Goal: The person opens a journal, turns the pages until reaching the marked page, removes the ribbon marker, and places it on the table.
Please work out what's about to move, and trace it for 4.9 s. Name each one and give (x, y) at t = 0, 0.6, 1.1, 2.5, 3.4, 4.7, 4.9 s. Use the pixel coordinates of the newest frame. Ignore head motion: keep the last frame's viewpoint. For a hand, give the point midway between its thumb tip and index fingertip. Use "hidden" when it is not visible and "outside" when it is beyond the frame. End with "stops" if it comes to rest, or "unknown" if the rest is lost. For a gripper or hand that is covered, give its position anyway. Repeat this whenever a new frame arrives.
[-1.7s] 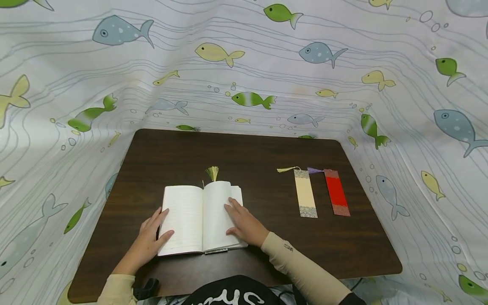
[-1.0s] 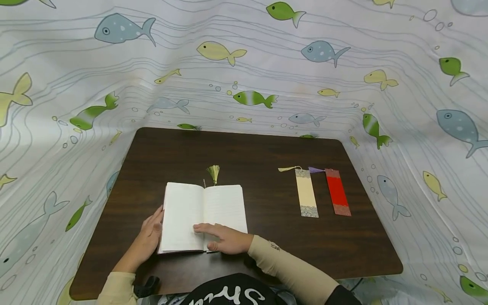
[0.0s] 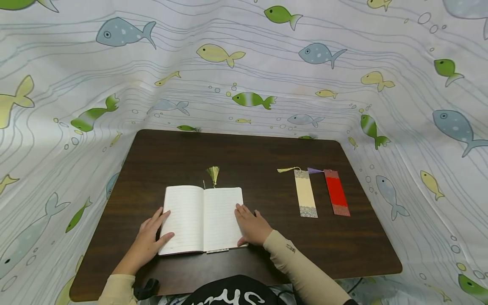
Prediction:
left hand: (167, 223) (165, 225) (166, 225) (162, 221) (165, 222) (158, 218) (160, 221)
right hand: (231, 230) (232, 227) (228, 219) (209, 239) (232, 229) (186, 242) (187, 246)

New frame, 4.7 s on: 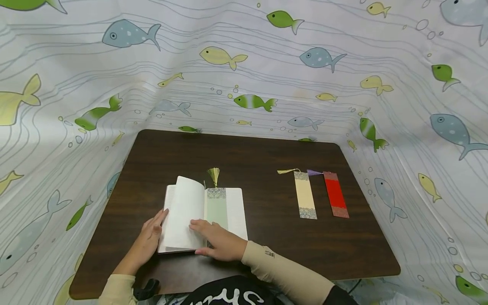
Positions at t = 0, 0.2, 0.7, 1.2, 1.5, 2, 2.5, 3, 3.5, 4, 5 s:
pale green bookmark with yellow tassel: (217, 212) (217, 212) (217, 218) (211, 220) (212, 220) (265, 203) (279, 198) stops
right hand: (187, 241) (188, 246) (222, 217) (215, 213) (216, 211) (265, 200) (278, 197) (242, 212) (230, 225) (221, 220) (194, 251)

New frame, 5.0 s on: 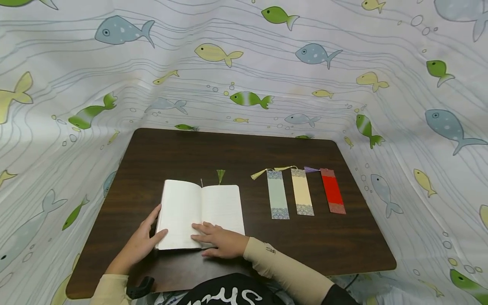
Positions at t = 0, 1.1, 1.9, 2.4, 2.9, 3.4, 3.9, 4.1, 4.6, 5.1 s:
right hand: (191, 248) (230, 226) (226, 216) (216, 208) (198, 221) (196, 241) (228, 227) (230, 228) (228, 225) (231, 221)

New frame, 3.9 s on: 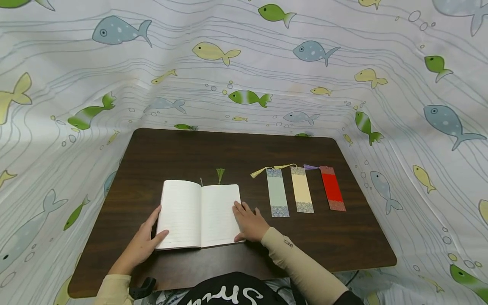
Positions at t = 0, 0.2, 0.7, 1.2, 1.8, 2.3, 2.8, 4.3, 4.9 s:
right hand: (228, 226) (229, 226) (228, 224) (230, 219) (208, 214) (191, 238) (192, 241) (225, 213) (191, 230)

